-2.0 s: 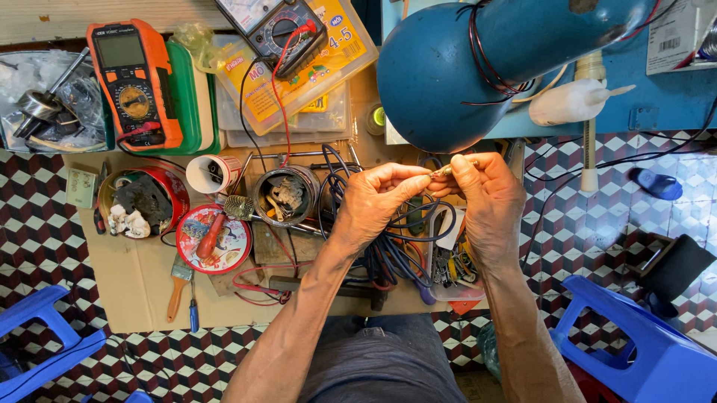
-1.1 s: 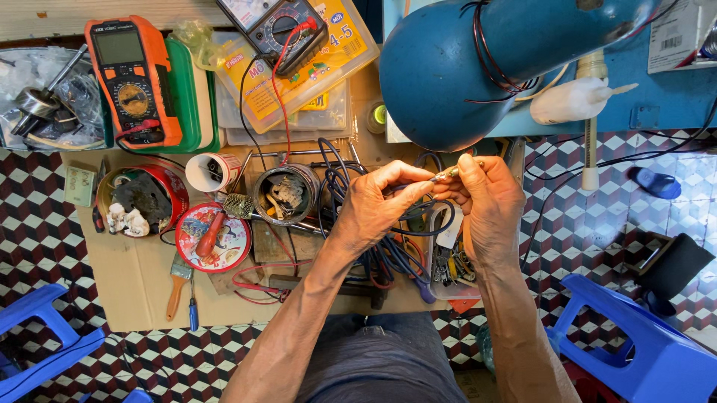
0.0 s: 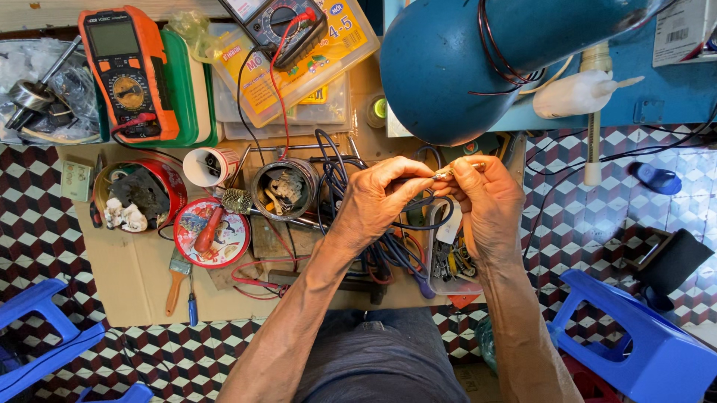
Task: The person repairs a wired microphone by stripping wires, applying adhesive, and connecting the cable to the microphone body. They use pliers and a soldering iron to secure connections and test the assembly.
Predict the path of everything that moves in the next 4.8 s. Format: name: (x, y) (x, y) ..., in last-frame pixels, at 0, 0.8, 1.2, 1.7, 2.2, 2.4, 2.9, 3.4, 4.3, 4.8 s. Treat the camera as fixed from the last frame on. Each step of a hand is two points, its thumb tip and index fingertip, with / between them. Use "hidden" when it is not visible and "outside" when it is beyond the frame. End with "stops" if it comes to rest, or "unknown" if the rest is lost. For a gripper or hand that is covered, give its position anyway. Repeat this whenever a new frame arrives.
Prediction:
dark blue microphone cable: (397, 229) (395, 229) (394, 230) (392, 232) (393, 233) (391, 234) (391, 233) (395, 234) (343, 198) (346, 188)
small metal audio plug: (447, 172) (444, 173) (442, 170) (444, 170) (447, 171) (447, 173) (445, 172) (448, 172) (430, 184) hidden
left hand: (426, 182)/(427, 172) (423, 182)/(423, 171) (423, 176)/(422, 166) (422, 176)/(426, 168) (426, 181)/(428, 173) (423, 181)/(427, 176) (421, 180)/(427, 173) (425, 184)/(426, 173) (425, 200)/(425, 182) (417, 192)/(421, 178)
right hand: (463, 165)/(457, 161) (461, 165)/(453, 162) (459, 165)/(451, 161) (462, 163)/(456, 158) (462, 161)/(455, 159) (463, 163)/(454, 163) (462, 162)/(453, 163) (459, 169)/(458, 166) (444, 180)/(419, 170) (434, 179)/(408, 165)

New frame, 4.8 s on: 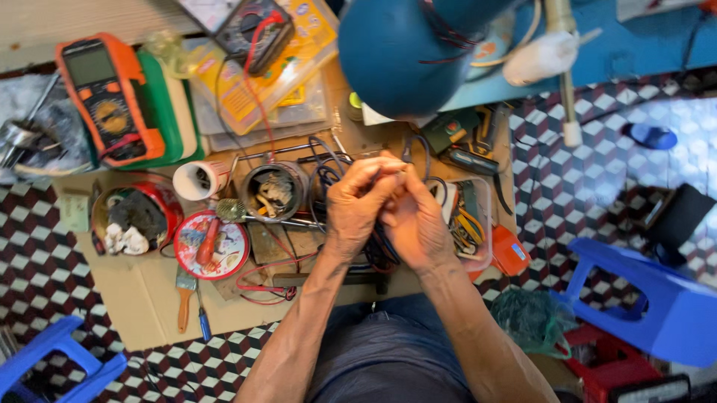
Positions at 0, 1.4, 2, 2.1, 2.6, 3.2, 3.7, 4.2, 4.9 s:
dark blue microphone cable: (327, 185) (377, 203) (379, 207) (383, 204) (374, 194) (362, 197) (351, 221) (360, 203) (358, 206)
yellow-handled needle-nose pliers: (467, 227) (474, 213) (515, 226) (520, 258) (448, 227) (400, 173) (378, 174) (403, 174) (390, 188)
left hand: (396, 180)/(399, 166) (353, 154)/(359, 144) (375, 154)/(384, 141) (382, 148)/(389, 135) (375, 125)/(379, 115) (365, 133)/(367, 126) (360, 131)/(372, 128) (366, 145)/(370, 137) (367, 145)/(369, 132)
right hand: (412, 166)/(386, 156) (472, 219)/(479, 214) (510, 256)/(512, 246) (539, 281)/(529, 271) (452, 234)/(429, 196) (382, 177)/(379, 180) (347, 179)/(357, 171) (393, 179)/(385, 170) (394, 198)/(373, 205)

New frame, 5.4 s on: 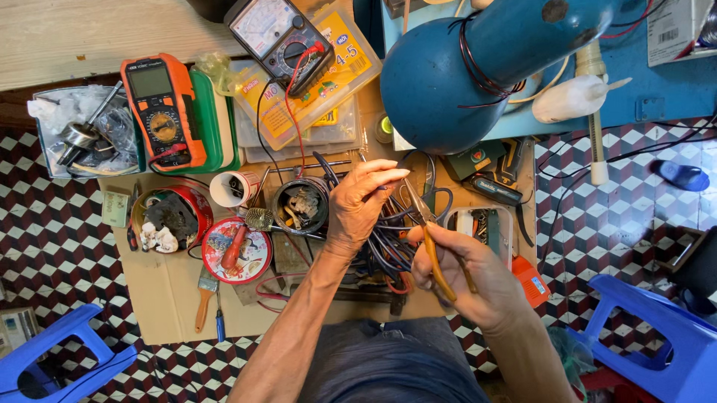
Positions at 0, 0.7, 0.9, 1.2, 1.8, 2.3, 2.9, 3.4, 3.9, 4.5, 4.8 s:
yellow-handled needle-nose pliers: (428, 226) (448, 236) (451, 237) (451, 235) (427, 224) (418, 218) (419, 217) (423, 218) (418, 220) (423, 222) (425, 224)
left hand: (397, 184)/(402, 169) (396, 195)/(413, 180) (398, 196)/(414, 182) (404, 198)/(414, 185) (403, 174)/(405, 161) (401, 175)/(407, 165) (402, 175)/(407, 164) (403, 179)/(409, 169) (406, 180)/(411, 170) stops
right hand: (438, 226)/(418, 237) (456, 229)/(443, 249) (456, 230)/(445, 249) (455, 230)/(447, 250) (424, 230)/(405, 230) (418, 223)/(395, 228) (421, 224)/(403, 238) (427, 228)/(408, 240) (422, 227)/(399, 233) (431, 230)/(407, 233) (433, 230)/(407, 237)

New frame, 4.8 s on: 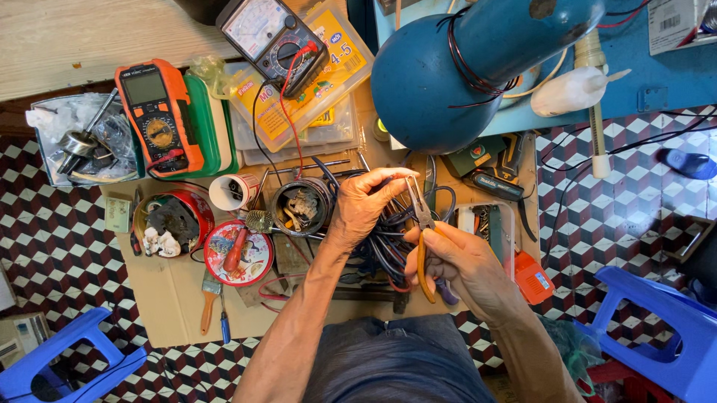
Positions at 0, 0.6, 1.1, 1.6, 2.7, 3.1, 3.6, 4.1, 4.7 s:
dark blue microphone cable: (387, 235) (387, 235) (388, 236) (399, 226) (401, 231) (402, 229) (403, 233) (406, 234) (405, 238)
yellow-handled needle-nose pliers: (426, 226) (426, 229) (428, 230) (489, 241) (480, 254) (476, 260) stops
left hand: (404, 184)/(411, 174) (405, 187)/(412, 179) (403, 185)/(408, 177) (398, 164)/(402, 158) (382, 162)/(395, 151) (396, 167)/(402, 155) (402, 173)/(410, 162) (405, 177)/(412, 163) (404, 178)/(415, 172)
right hand: (434, 231)/(408, 239) (436, 234)/(413, 245) (441, 241)/(417, 246) (483, 239)/(493, 228) (445, 150)/(440, 144) (439, 155)/(429, 152) (438, 155)/(433, 145) (444, 154)/(438, 138) (445, 154)/(437, 143)

